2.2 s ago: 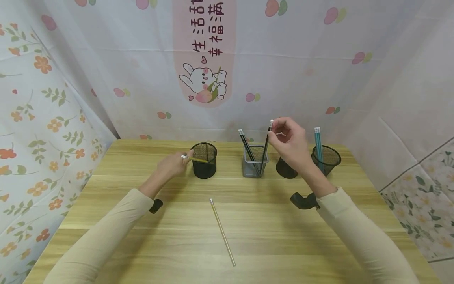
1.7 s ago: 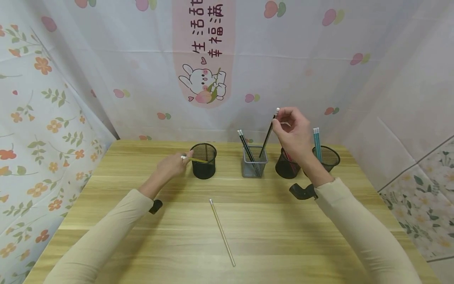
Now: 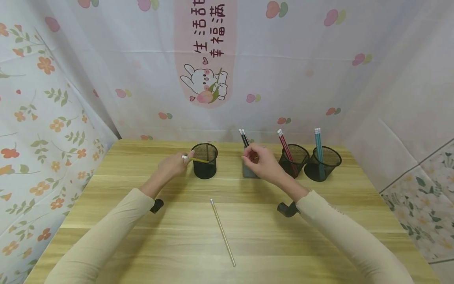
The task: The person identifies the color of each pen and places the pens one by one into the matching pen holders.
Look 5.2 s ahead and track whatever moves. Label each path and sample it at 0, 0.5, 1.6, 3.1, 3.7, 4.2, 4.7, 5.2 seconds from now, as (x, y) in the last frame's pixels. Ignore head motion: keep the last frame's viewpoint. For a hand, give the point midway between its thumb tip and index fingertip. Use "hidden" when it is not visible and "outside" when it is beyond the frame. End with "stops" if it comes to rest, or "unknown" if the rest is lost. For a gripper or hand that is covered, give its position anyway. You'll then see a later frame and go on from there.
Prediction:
yellow pencil: (223, 232) (223, 232) (223, 232) (234, 226) (243, 221) (249, 219) (250, 213) (252, 204)
right hand: (245, 159) (238, 172) (220, 201) (218, 208) (227, 202) (235, 199) (236, 191) (242, 181)

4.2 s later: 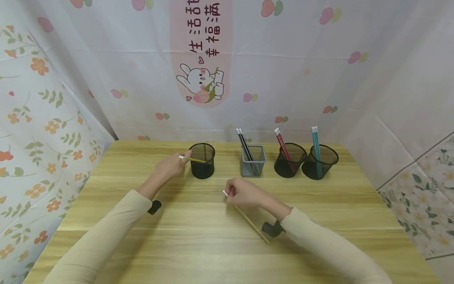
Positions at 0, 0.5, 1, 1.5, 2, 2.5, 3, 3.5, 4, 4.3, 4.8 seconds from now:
yellow pencil: (247, 219) (247, 213) (250, 203) (250, 188) (249, 166) (237, 148) (223, 140) (211, 136) (205, 144) (203, 153) (202, 156)
right hand: (232, 199) (234, 191) (239, 181) (244, 164) (248, 148) (241, 130) (228, 123) (217, 119) (206, 127) (202, 138) (199, 148)

